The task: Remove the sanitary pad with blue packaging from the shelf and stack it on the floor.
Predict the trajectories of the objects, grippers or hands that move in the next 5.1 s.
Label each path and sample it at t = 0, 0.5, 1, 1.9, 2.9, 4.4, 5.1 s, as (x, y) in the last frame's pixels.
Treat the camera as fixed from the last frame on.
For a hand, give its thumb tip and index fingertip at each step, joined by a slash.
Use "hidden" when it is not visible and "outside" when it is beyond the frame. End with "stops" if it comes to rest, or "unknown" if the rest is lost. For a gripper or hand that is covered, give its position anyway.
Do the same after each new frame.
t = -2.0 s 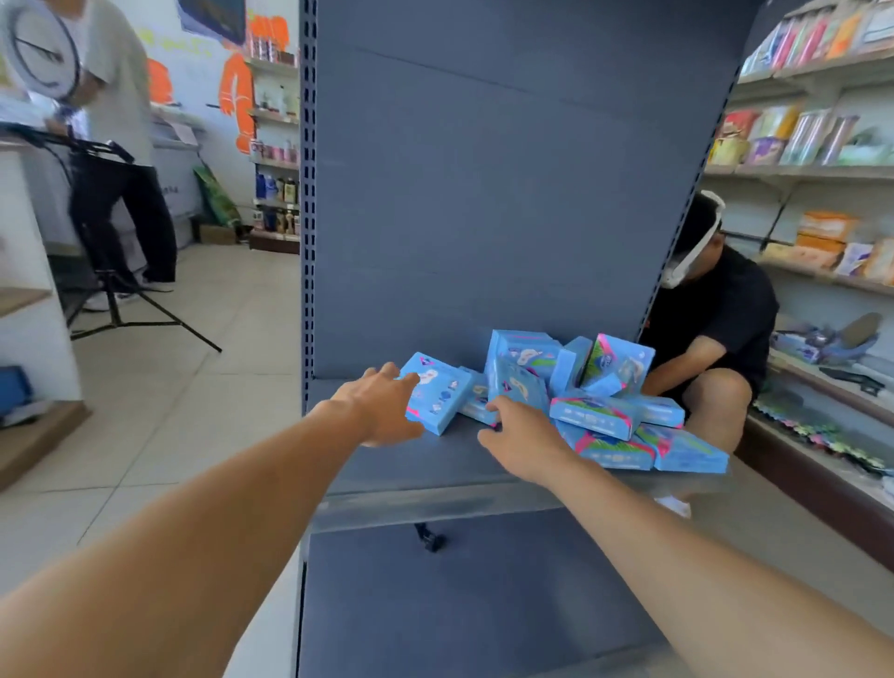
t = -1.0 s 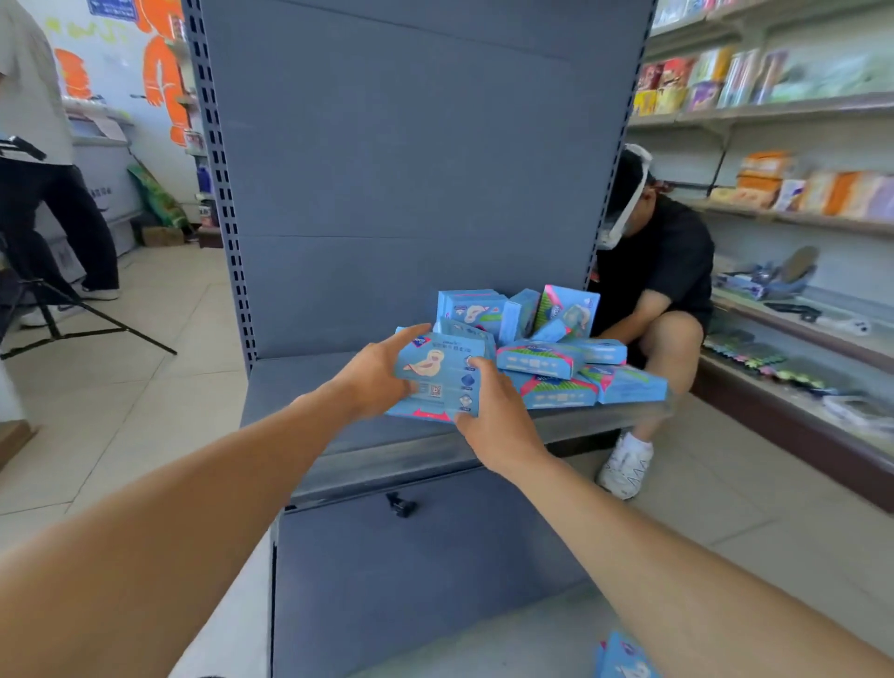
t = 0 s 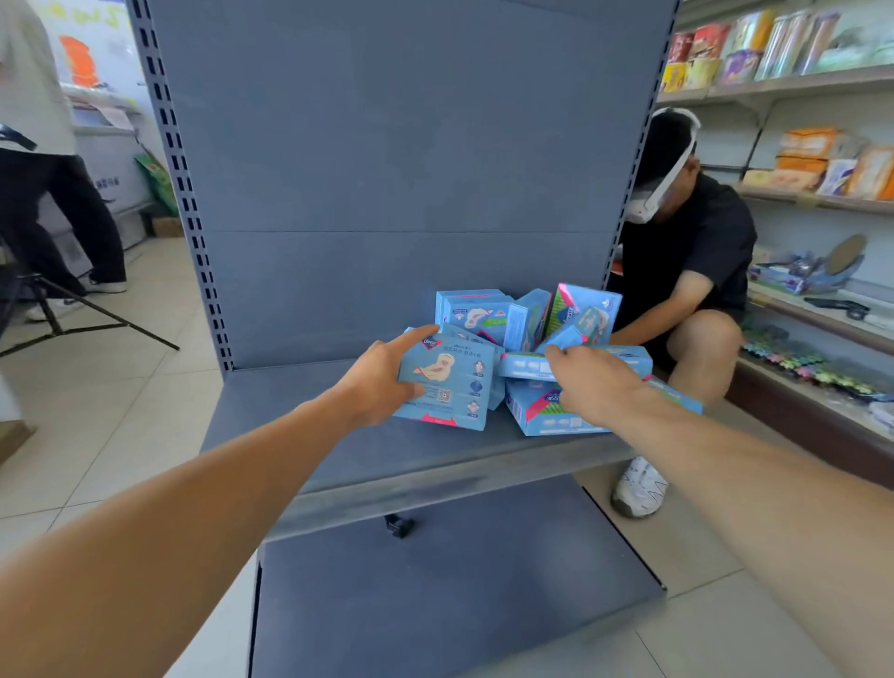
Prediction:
blue sanitary pad pack: (447, 382) (423, 400) (417, 479) hidden hidden hidden hidden
blue sanitary pad pack: (538, 366) (524, 424) (502, 500) outside outside outside outside
left hand: (415, 387)/(437, 326) (380, 398)/(431, 330) (443, 463)/(483, 394) outside/(730, 499) outside/(736, 639) outside outside
right hand: (574, 379)/(558, 356) (543, 395)/(520, 360) (485, 417)/(469, 361) (791, 670)/(809, 616) outside/(792, 675) outside outside

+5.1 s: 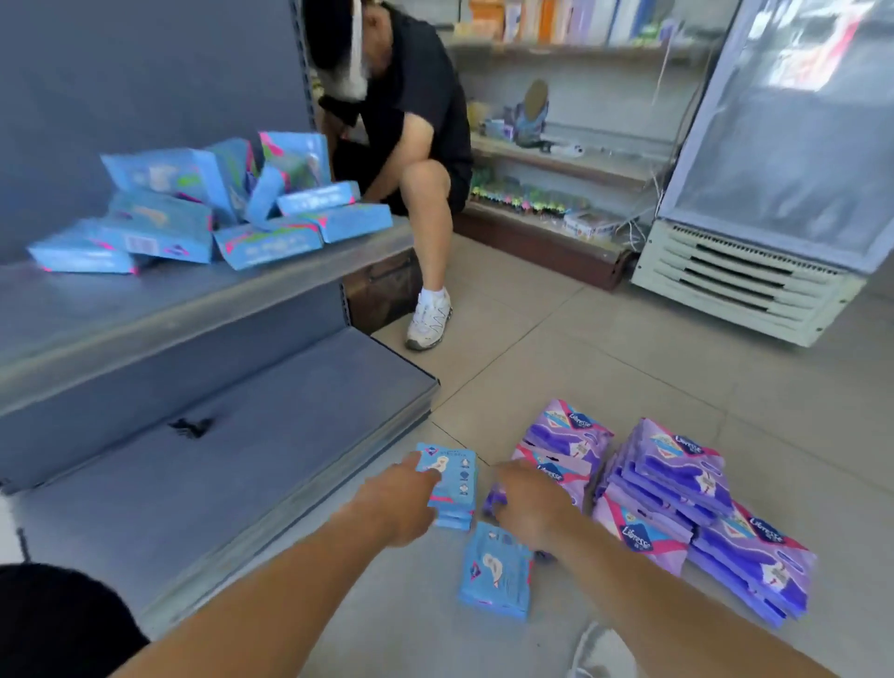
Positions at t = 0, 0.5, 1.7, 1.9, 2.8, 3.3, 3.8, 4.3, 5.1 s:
blue sanitary pad pack: (158, 226) (158, 226) (93, 190) (92, 194) (5, 158) (147, 90) (453, 253) (551, 435) (582, 565)
blue sanitary pad pack: (84, 249) (84, 249) (70, 233) (73, 234) hidden hidden hidden hidden hidden
left hand: (431, 502)/(438, 467) outside (57, 255)/(22, 176) (67, 256)/(26, 167) (5, 195)/(13, 194) (153, 183)/(127, 125) (408, 329)/(392, 272) (503, 485)/(501, 428) (543, 594)/(544, 518)
right hand: (494, 499)/(492, 478) (238, 288)/(241, 251) (55, 205)/(113, 173) (50, 209)/(99, 178) (61, 170)/(78, 179) (217, 128)/(234, 131) (488, 346)/(496, 261) (568, 499)/(584, 423) (600, 623)/(596, 568)

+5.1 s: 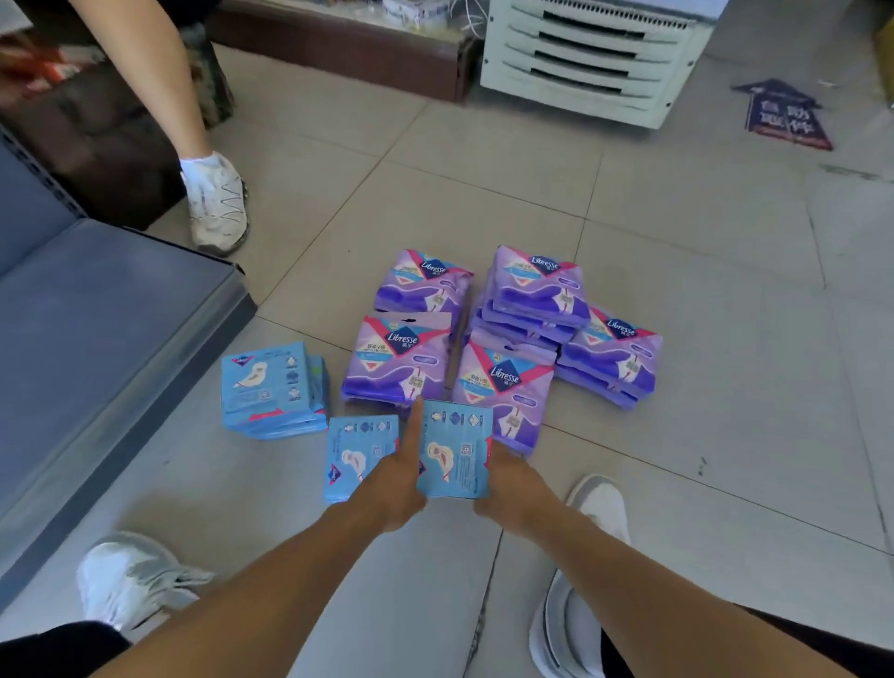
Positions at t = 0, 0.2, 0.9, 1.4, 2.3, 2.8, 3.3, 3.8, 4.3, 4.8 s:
blue sanitary pad pack: (454, 449) (451, 451) (452, 473) (428, 512) stops
left hand: (420, 489)/(411, 411) (425, 486)/(445, 419) (440, 486)/(447, 429) (21, 400)/(34, 282) unknown
right hand: (481, 496)/(474, 443) (473, 496)/(470, 450) (463, 476)/(459, 446) (223, 375)/(251, 306) unknown

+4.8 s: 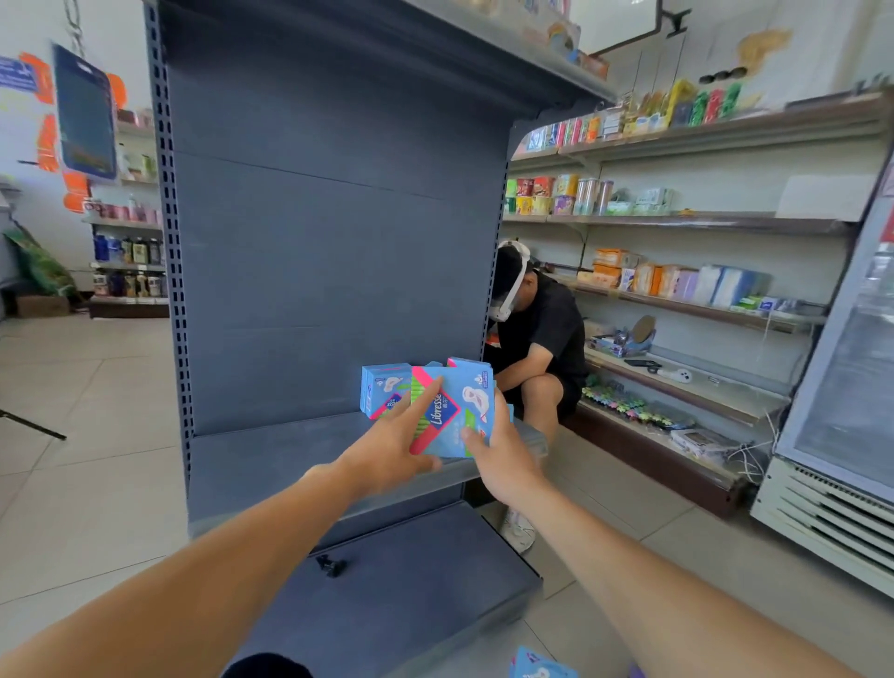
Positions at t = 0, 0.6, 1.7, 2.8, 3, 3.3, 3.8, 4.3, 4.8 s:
blue pad pack with green and pink front: (453, 411) (586, 471) outside outside stops
left hand: (436, 455)/(438, 374) (554, 522)/(583, 437) outside outside outside (531, 606)/(535, 570) (404, 479)/(416, 450) (443, 433)/(446, 395) (461, 423)/(465, 384)
right hand: (458, 427)/(482, 382) (585, 519)/(632, 446) outside outside outside (613, 664)/(607, 614) (525, 493)/(521, 468) (518, 434)/(523, 417) (485, 409)/(503, 411)

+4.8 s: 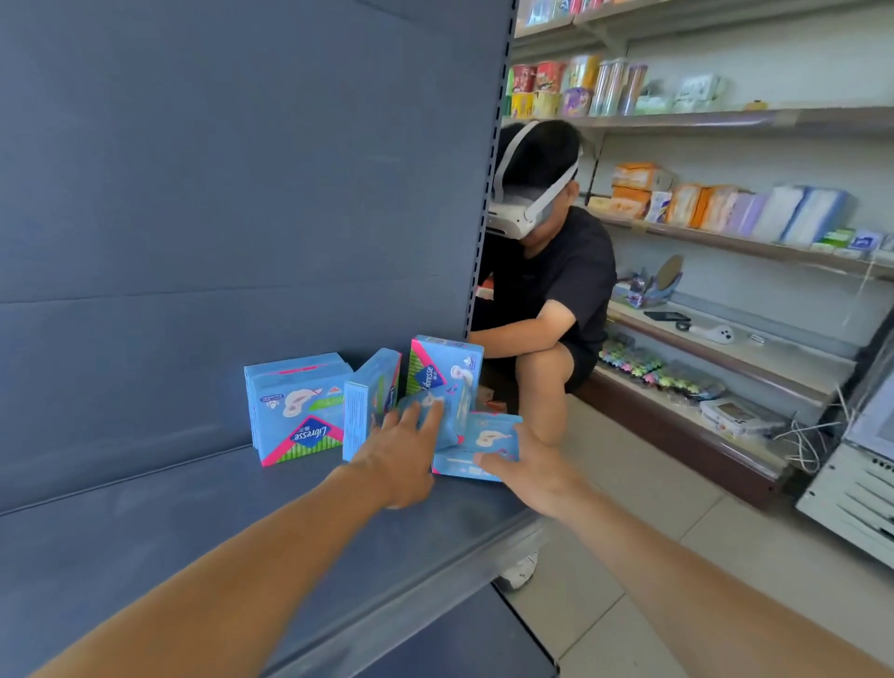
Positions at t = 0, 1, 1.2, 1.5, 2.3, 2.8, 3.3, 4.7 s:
blue sanitary pad pack: (478, 445) (476, 434) (471, 432) (492, 504) hidden outside outside hidden
blue sanitary pad pack: (430, 415) (467, 483) hidden hidden hidden hidden hidden hidden
left hand: (428, 470)/(435, 395) (438, 480)/(434, 396) (431, 493)/(460, 405) (440, 582)/(483, 463) outside outside outside outside
right hand: (472, 451)/(502, 441) (469, 452)/(493, 409) (459, 475)/(493, 391) (487, 572)/(518, 466) outside outside outside outside

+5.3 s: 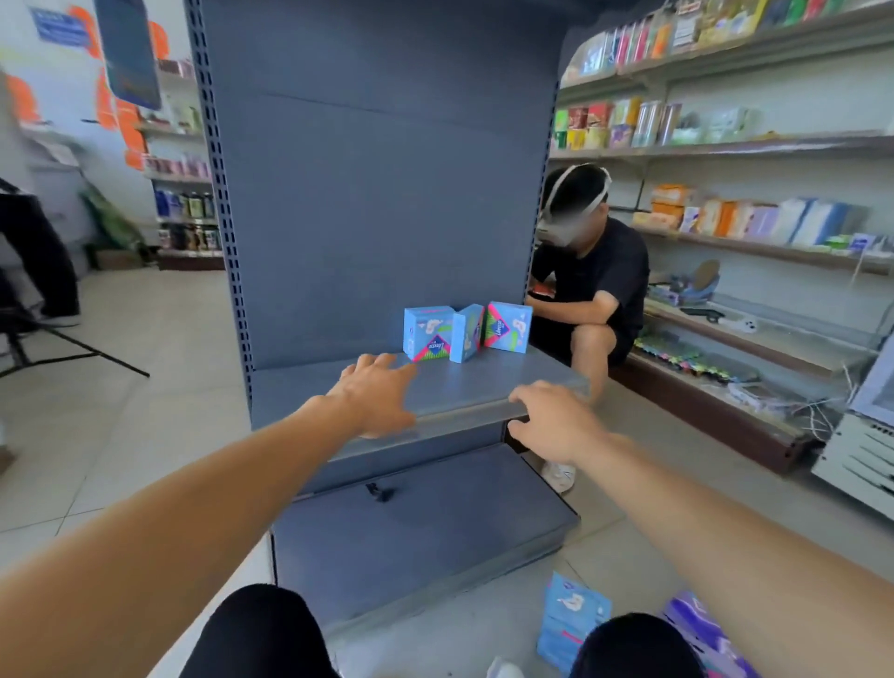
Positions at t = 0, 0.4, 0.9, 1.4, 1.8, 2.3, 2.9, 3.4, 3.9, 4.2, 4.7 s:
blue pad pack with green and pink front: (467, 331) (467, 331) (467, 331) (464, 322) (453, 331) (475, 310) hidden hidden hidden hidden hidden
blue pad pack with green and pink front: (507, 326) (507, 326) (507, 326) (498, 321) (518, 337) (521, 331) (631, 419) (773, 519) (696, 609) (555, 632) (514, 654)
left hand: (409, 412)/(414, 366) (432, 376)/(432, 338) (462, 364)/(470, 338) (461, 357)/(468, 343) (438, 355)/(445, 354) (459, 349)/(452, 277) (605, 445)/(566, 360) (725, 519)/(712, 445) (662, 646)/(689, 578) (526, 675)/(564, 614) outside/(514, 646)
right hand: (510, 416)/(511, 401) (508, 373)/(511, 357) (507, 360)/(505, 345) (501, 346)/(499, 339) (527, 353)/(545, 344) (541, 351)/(538, 343) (656, 451)/(674, 419) (802, 548)/(846, 486) (679, 648)/(709, 589) outside/(569, 615) outside/(523, 643)

